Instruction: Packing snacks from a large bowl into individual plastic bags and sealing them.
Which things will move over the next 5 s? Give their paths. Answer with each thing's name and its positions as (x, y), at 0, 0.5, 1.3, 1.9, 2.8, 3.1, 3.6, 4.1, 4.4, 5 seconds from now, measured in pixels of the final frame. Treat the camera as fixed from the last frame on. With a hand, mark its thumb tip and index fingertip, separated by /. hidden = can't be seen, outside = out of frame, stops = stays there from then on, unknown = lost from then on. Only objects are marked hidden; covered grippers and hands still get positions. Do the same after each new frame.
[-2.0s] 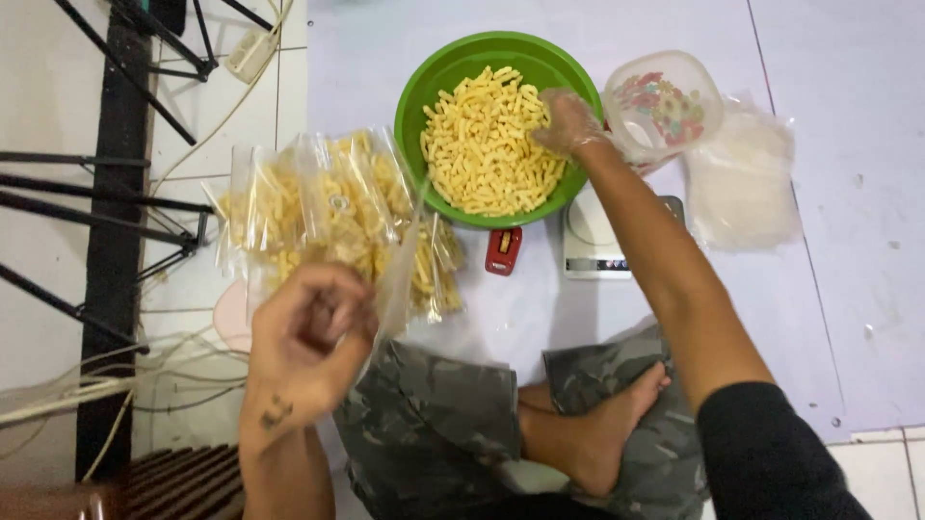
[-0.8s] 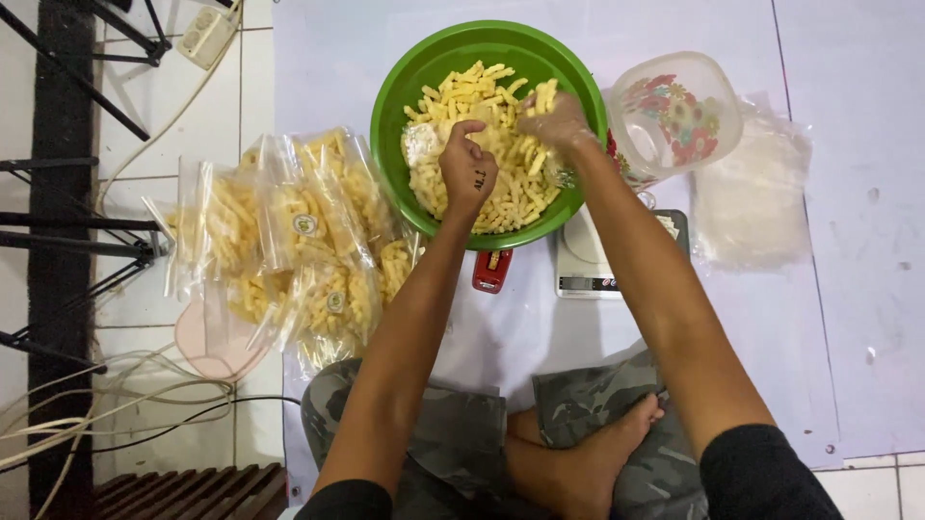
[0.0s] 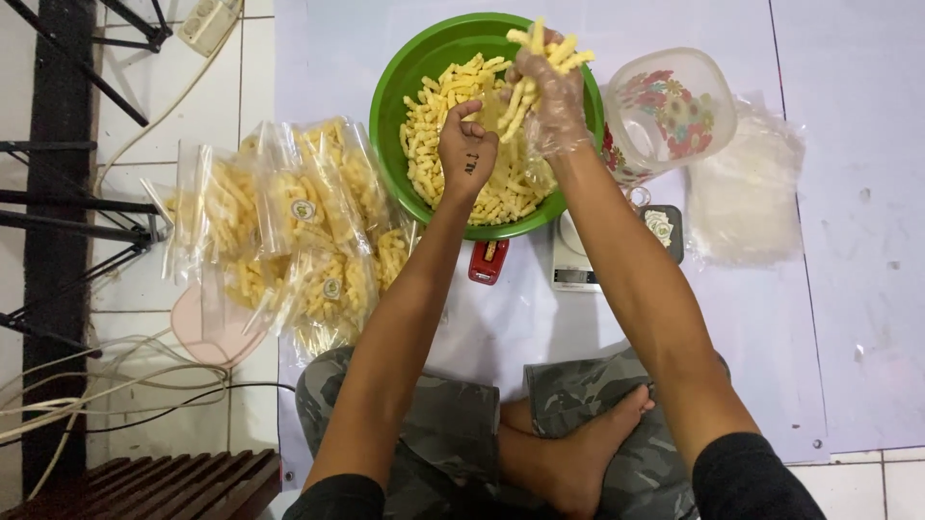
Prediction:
clear plastic snack bag: (499, 147) (499, 144) (468, 149) (506, 133) (457, 147) (471, 145) (474, 153) (451, 137) (450, 144) (466, 150)
handful of yellow snack sticks: (538, 65) (526, 83) (510, 101) hidden hidden hidden hidden hidden hidden hidden
handful of yellow snack sticks: hidden hidden hidden hidden hidden (521, 100) (466, 109) hidden hidden hidden
left hand: (488, 132)/(480, 104) (480, 118)/(473, 91) (487, 113)/(494, 89) (481, 115)/(482, 86) (427, 131)/(434, 99) (439, 132)/(448, 103) (450, 112)/(452, 88) (421, 104)/(424, 78) (418, 112)/(422, 86) (435, 124)/(444, 97)
right hand: (514, 62)/(516, 64) (489, 90)/(500, 75) (494, 140)/(511, 114) (516, 98)/(496, 87) (511, 173)/(516, 175) (515, 97)/(507, 89) (458, 134)/(455, 115) (520, 111)/(501, 96) (483, 184)/(484, 147) (524, 124)/(519, 92)

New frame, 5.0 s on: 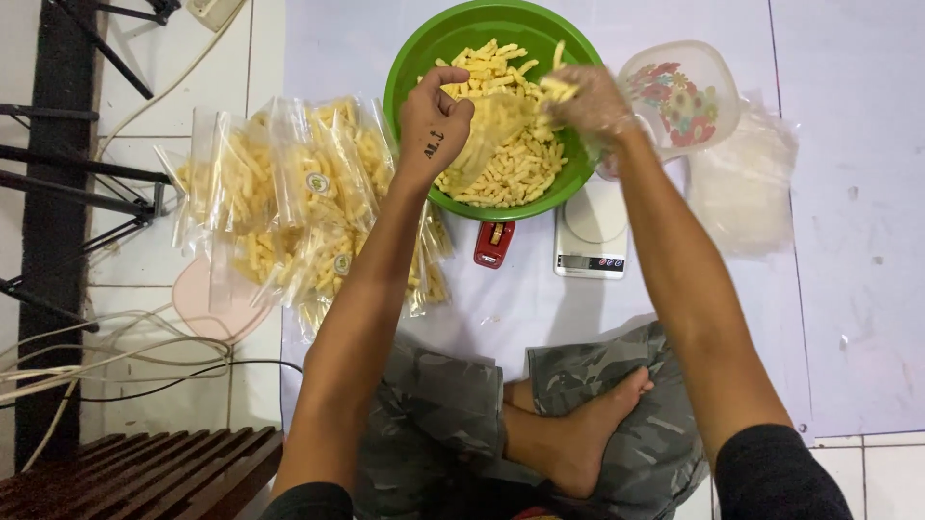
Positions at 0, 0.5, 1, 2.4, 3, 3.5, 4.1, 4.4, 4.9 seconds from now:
clear plastic snack bag: (488, 133) (491, 136) (486, 143) (526, 164) (601, 311) (609, 366) (596, 331) (620, 294) (609, 221)
handful of yellow snack sticks: (556, 87) (515, 73) (513, 95) hidden hidden hidden hidden hidden hidden
left hand: (460, 106)/(470, 79) (472, 97)/(479, 72) (475, 94)/(483, 71) (508, 124)/(512, 75) (542, 313)/(592, 276) (547, 352)/(592, 313) (532, 342)/(558, 296) (528, 336)/(543, 312) (483, 357)/(498, 343)
right hand: (545, 110)/(541, 79) (507, 101)/(499, 76) (509, 115)/(489, 99) (545, 99)/(541, 99) (629, 257)/(604, 235) (669, 339)/(639, 320) (691, 330)/(677, 296) (645, 265)/(640, 248) (639, 253)/(633, 232)

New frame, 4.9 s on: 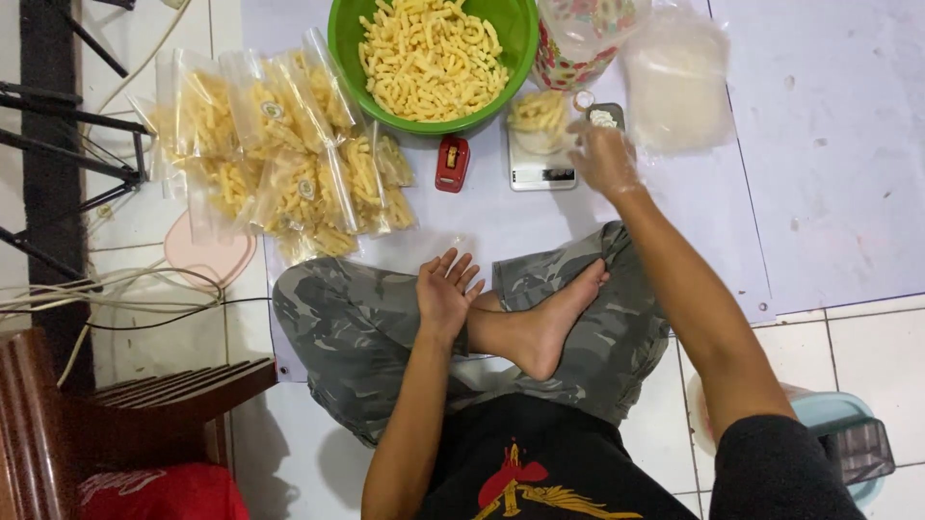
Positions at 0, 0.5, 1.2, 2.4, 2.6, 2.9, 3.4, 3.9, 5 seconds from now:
clear plastic snack bag: (541, 118) (541, 118) (542, 124) (481, 197) (486, 197) (479, 205) (479, 218) (475, 208) (562, 131)
left hand: (439, 258)/(456, 251) (449, 255)/(463, 249) (447, 259)/(459, 252) (453, 196)/(472, 183) (452, 197)/(469, 182) (441, 201)/(464, 181) (468, 219)/(477, 190) (471, 218)/(470, 195) (507, 210)/(515, 208)
right hand: (575, 151)/(567, 132) (573, 189)/(584, 151) (573, 146)/(568, 140) (537, 176)/(556, 178) (545, 199)/(542, 184) (555, 202)/(558, 201) (494, 214)/(505, 194) (478, 206)/(493, 194) (591, 103)/(603, 116)

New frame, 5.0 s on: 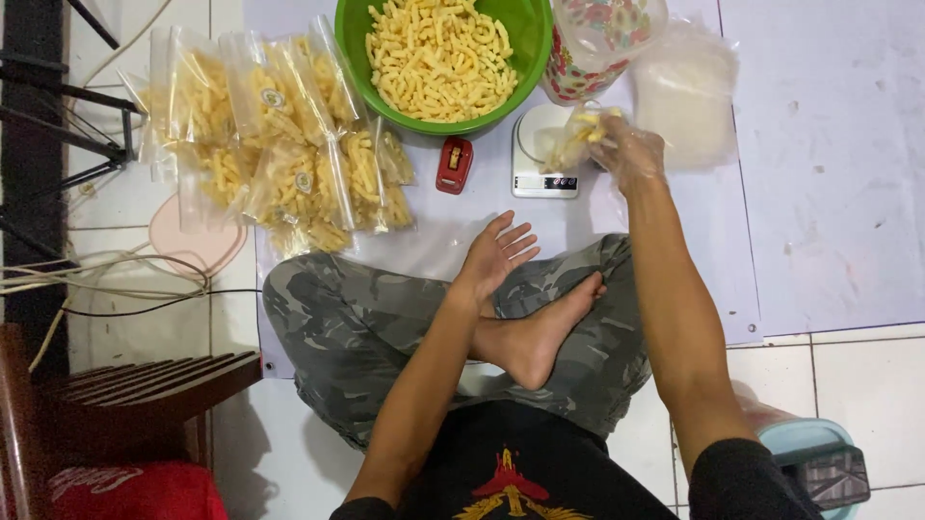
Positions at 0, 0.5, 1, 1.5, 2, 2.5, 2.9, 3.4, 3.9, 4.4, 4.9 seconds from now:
clear plastic snack bag: (568, 140) (556, 134) (549, 141) (549, 141) (549, 141) (549, 141) (549, 141) (549, 141) (549, 141) (549, 141) (565, 181)
few yellow snack sticks: (596, 127) (580, 151) (595, 203) (606, 201) (518, 123) (466, 26) (517, 53) (601, 202) hidden hidden hidden
left hand: (508, 217)/(515, 215) (494, 224)/(501, 220) (494, 231)/(503, 227) (487, 235)/(498, 230) (474, 234)/(484, 232) (458, 231)/(469, 227) (463, 232)/(473, 231) (496, 242)/(506, 237) (483, 247)/(494, 243) (483, 246)/(493, 241) (538, 263)/(497, 181)
right hand: (599, 115)/(609, 128) (587, 134)/(583, 137) (594, 199)/(609, 198) (602, 200)/(618, 197) (525, 128)/(524, 133) (462, 43)/(466, 31) (525, 85)/(525, 92) (610, 217)/(610, 218) (587, 182)/(591, 179) (604, 186)/(629, 162) (590, 148)/(578, 136)

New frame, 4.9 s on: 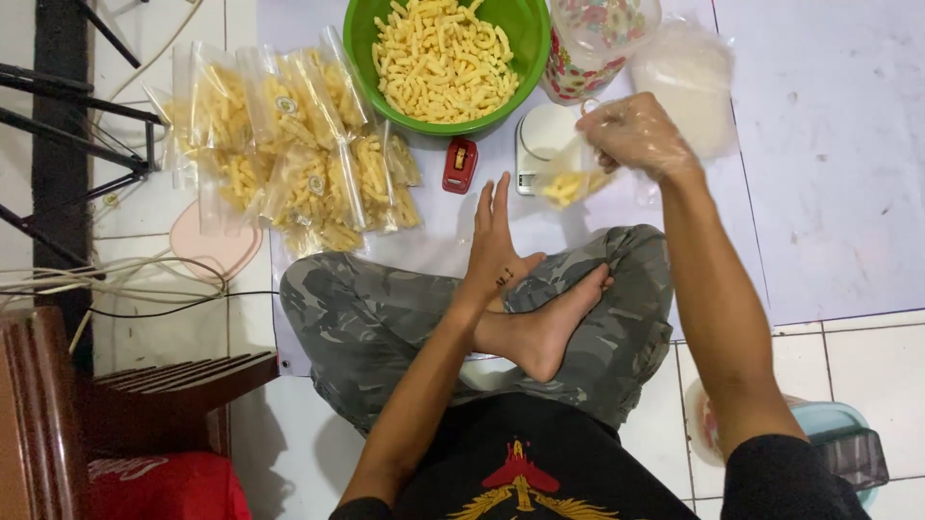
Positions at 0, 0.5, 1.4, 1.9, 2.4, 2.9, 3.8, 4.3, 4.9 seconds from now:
clear plastic snack bag: (569, 173) (528, 179) (515, 160) (482, 151) (479, 183) (481, 193) (526, 193) (545, 185) (529, 201)
small round label sticker: hidden hidden hidden hidden hidden hidden (643, 110) (561, 183) (537, 209)
left hand: (545, 253)/(502, 174) (472, 212)/(500, 178) (477, 172)/(516, 157) (459, 132)/(489, 127) (448, 145)/(489, 149) (443, 163)/(480, 168) (473, 173)/(511, 174) (511, 200)/(530, 169) (537, 232)/(533, 214)
right hand: (592, 139)/(580, 129) (574, 129)/(556, 122) (571, 113)/(575, 128) (642, 75)/(637, 79) (622, 136)/(623, 132) (621, 143)/(627, 134) (633, 124)/(640, 98) (565, 191)/(580, 179) (537, 212)/(553, 205)

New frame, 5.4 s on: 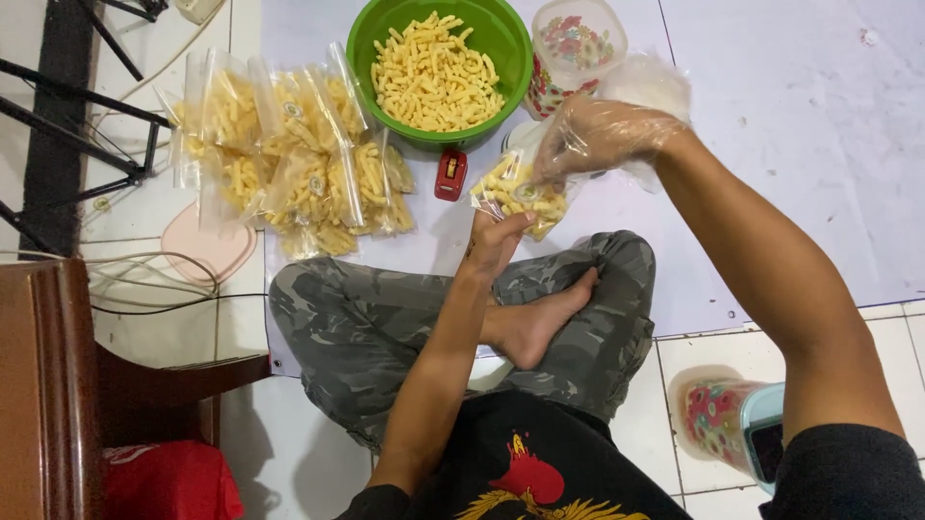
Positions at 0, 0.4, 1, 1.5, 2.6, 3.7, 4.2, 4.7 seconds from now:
clear plastic snack bag: (526, 188) (525, 182) (532, 158) (547, 194) (532, 165) (543, 171) (555, 181) (559, 173)
small round label sticker: (529, 191) (532, 189) (531, 179) (550, 211) hidden hidden hidden hidden
left hand: (534, 215)/(522, 175) (545, 213)/(531, 163) (528, 202)/(513, 155) (535, 226)/(531, 174) (530, 213)/(527, 172) (464, 160)/(443, 114) (614, 173)/(553, 164) (614, 184)/(560, 156)
right hand: (534, 184)/(538, 189) (547, 183)/(552, 191) (638, 97)/(630, 58) (617, 140)/(606, 80) (578, 169)/(589, 117) (610, 162)/(602, 166) (601, 180)/(597, 170) (585, 176)/(595, 168)

